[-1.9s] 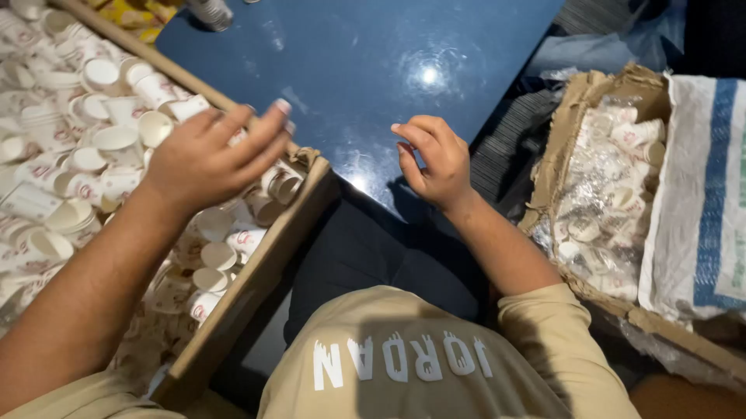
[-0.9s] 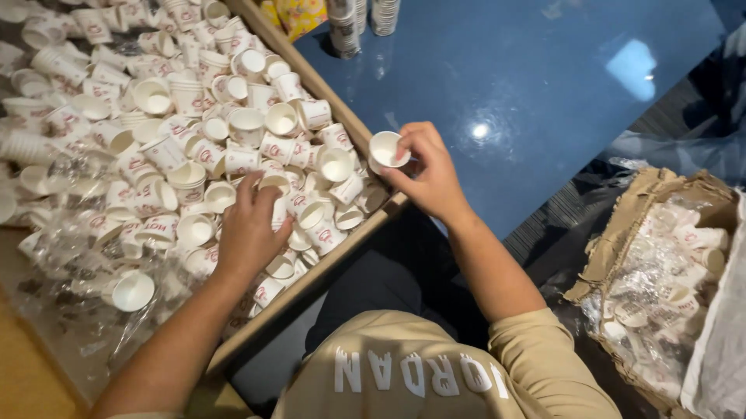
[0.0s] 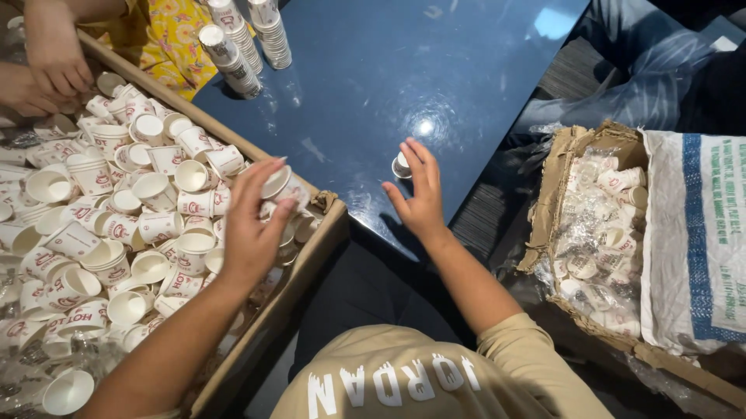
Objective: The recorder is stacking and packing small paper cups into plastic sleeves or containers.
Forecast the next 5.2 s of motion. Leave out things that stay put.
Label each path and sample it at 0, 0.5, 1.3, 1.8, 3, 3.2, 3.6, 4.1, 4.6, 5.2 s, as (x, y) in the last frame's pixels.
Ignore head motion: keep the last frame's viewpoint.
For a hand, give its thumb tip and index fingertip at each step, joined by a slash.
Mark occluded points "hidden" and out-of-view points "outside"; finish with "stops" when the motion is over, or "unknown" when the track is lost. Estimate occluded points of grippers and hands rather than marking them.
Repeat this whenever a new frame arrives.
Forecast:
white paper cup with red print: (283, 186) (423, 145) hidden hidden hidden hidden hidden hidden hidden hidden
white paper cup with red print: hidden hidden (276, 217) (421, 161) hidden hidden hidden hidden hidden hidden
white paper cup with red print: hidden hidden hidden hidden (304, 204) (318, 175) (395, 158) hidden hidden hidden
few nested white paper cups: hidden hidden hidden hidden hidden hidden hidden (294, 207) (346, 183) (340, 174)
left hand: (289, 199)/(284, 164) (377, 216)/(366, 178) (278, 208)/(273, 201) (388, 186)/(387, 166) (309, 224)/(298, 188) (328, 209)/(316, 173) (300, 216)/(299, 189) (284, 216)/(287, 213) (332, 204)/(328, 201) (325, 185)/(328, 185)
right hand: (380, 187)/(398, 147) (418, 155)/(429, 133) (378, 195)/(397, 152) (406, 167)/(425, 139) (391, 188)/(402, 162) (390, 198)/(396, 166) (387, 168)/(398, 140) (368, 192)/(389, 148) (355, 227)/(368, 189) (383, 174)/(385, 155)

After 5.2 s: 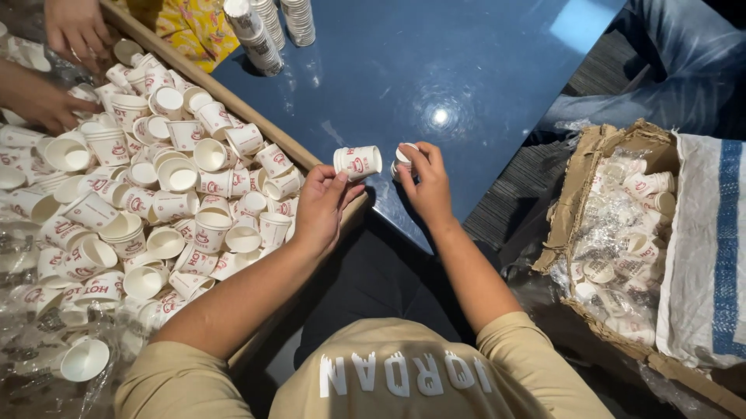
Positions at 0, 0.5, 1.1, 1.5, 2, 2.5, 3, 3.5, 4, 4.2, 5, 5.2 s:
stack of white paper cups: (402, 164) (402, 164) (402, 164) (402, 164) (402, 164) (402, 164) (402, 164) (402, 164) (402, 164) (402, 164) (409, 189) (403, 186)
few nested white paper cups: (357, 162) (410, 177) (385, 163) (407, 169) (401, 158) hidden hidden hidden hidden hidden hidden hidden
white paper cup with red print: hidden hidden hidden hidden hidden hidden (395, 136) (407, 163) hidden hidden hidden hidden
white paper cup with red print: hidden hidden hidden hidden hidden hidden hidden hidden (217, 181) (224, 181) (444, 174) (430, 178)
left hand: (340, 172)/(344, 172) (391, 185)/(402, 183) (371, 174)/(377, 174) (389, 182)/(399, 183) (342, 175)/(339, 155) (289, 184)/(268, 160) (404, 147)/(390, 109) (400, 180)/(395, 136) (245, 219)/(228, 190) (223, 204)/(226, 193) (399, 217)/(393, 160) (396, 212)/(388, 169)
right hand: (400, 165)/(404, 145) (419, 188)/(431, 156) (406, 177)/(428, 142) (435, 186)/(454, 159) (391, 168)/(404, 137) (396, 169)/(423, 139) (397, 177)/(432, 134) (388, 185)/(418, 140) (397, 177)/(428, 138) (401, 174)/(431, 138) (426, 184)/(456, 155) (415, 186)/(442, 159)

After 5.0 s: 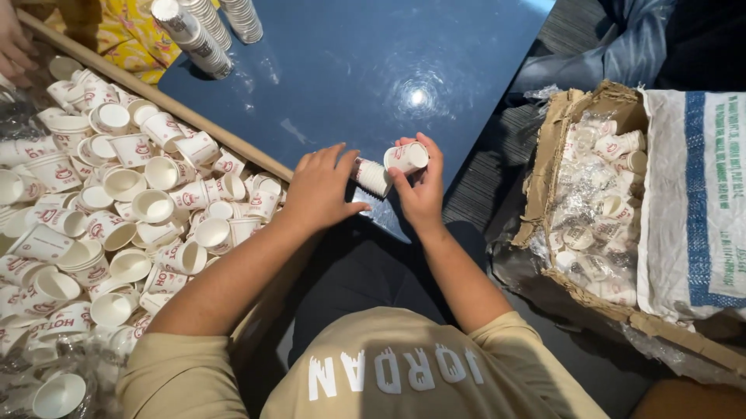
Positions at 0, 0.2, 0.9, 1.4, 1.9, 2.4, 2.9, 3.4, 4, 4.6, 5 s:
stack of white paper cups: (372, 177) (369, 174) (381, 152) (397, 167) (381, 165) stops
white paper cup with red print: hidden hidden hidden hidden hidden (229, 219) (314, 139) (371, 149) hidden hidden hidden
white paper cup with red print: hidden hidden hidden hidden hidden hidden hidden hidden hidden (240, 215) (334, 112)
left hand: (368, 207)/(353, 149) (367, 202)/(353, 158) (388, 171)/(360, 139) (399, 174)/(379, 149) (256, 203)/(239, 190) (250, 235)/(236, 226) (329, 157)/(295, 104) (376, 164)/(376, 126) (296, 168)/(291, 136) (230, 213)/(227, 207) (336, 126)/(325, 87)
right hand: (390, 170)/(416, 136) (381, 173)/(404, 141) (407, 170)/(424, 148) (382, 171)/(408, 145) (369, 182)/(406, 136) (368, 180)/(390, 143) (369, 178)/(394, 144) (377, 179)/(392, 142) (372, 177)/(392, 147) stops

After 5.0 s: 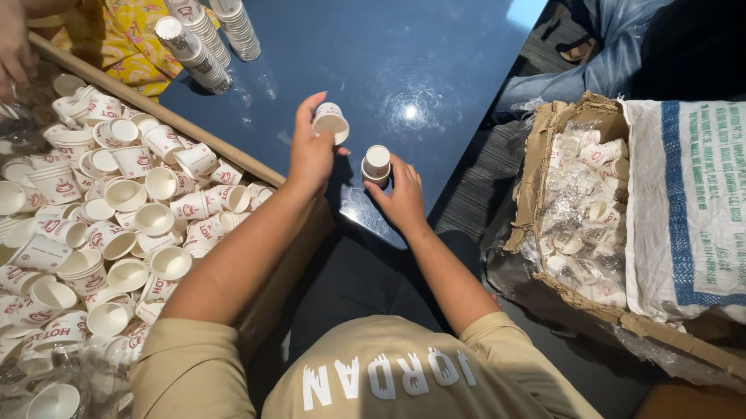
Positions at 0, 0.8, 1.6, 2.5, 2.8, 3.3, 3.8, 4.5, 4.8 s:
white paper cup with red print: (330, 122) (383, 156) hidden hidden hidden hidden hidden hidden hidden
white paper cup with red print: hidden hidden hidden (356, 149) (375, 167) hidden hidden hidden hidden
white paper cup with red print: hidden hidden hidden hidden hidden hidden hidden (345, 158) (372, 163)
left hand: (332, 136)/(322, 99) (389, 170)/(385, 145) (218, 144)/(186, 138) (357, 158)/(348, 125) (374, 185)/(376, 150) (253, 215)/(220, 202) (241, 199)/(222, 179) (356, 167)/(342, 141) (379, 184)/(385, 139)
right hand: (366, 185)/(385, 156) (368, 187)/(384, 156) (361, 191)/(376, 160) (365, 194)/(377, 160) (370, 195)/(377, 162) (359, 195)/(373, 164) (360, 195)/(374, 165) (363, 195)/(375, 166) (366, 193)/(377, 173)

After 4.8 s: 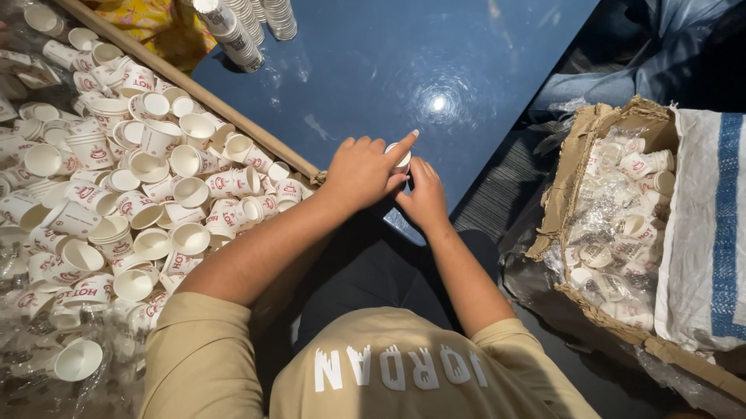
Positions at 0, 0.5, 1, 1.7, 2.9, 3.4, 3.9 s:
white paper cup with red print: hidden hidden (278, 180) (396, 157) hidden hidden hidden
white paper cup with red print: hidden hidden hidden hidden (372, 145) (396, 154) hidden
left hand: (403, 177)/(414, 131) (293, 216)/(292, 145) (263, 165)/(264, 129) (370, 155)/(373, 140) (380, 162)/(376, 121) (380, 177)/(377, 124) (287, 241)/(295, 235)
right hand: (388, 184)/(401, 165) (381, 185)/(399, 157) (382, 184)/(400, 156) (386, 185)/(401, 159) (386, 186)/(402, 153) stops

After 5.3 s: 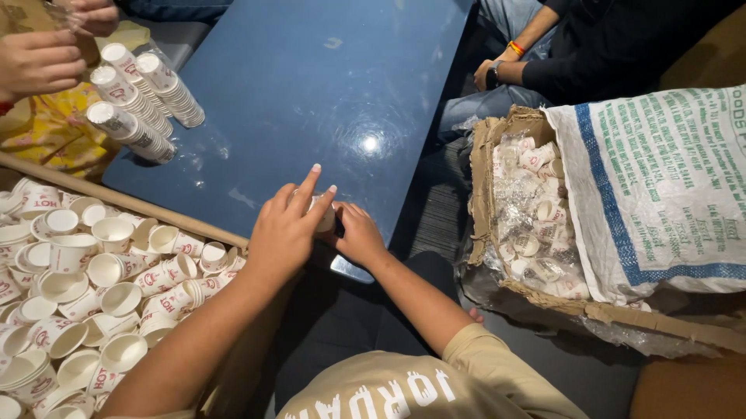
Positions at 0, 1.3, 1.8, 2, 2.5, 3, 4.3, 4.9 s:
white paper cup with red print: hidden hidden hidden hidden (212, 245) (296, 208) hidden hidden
white paper cup with red print: hidden hidden hidden hidden hidden hidden (223, 299) (162, 248)
left hand: (309, 217)/(330, 182) (211, 345)/(225, 319) (202, 356)/(208, 345) (201, 374)/(205, 364) (218, 259)/(192, 231) (285, 211)/(290, 179) (219, 301)/(209, 288) (185, 255)/(132, 218)

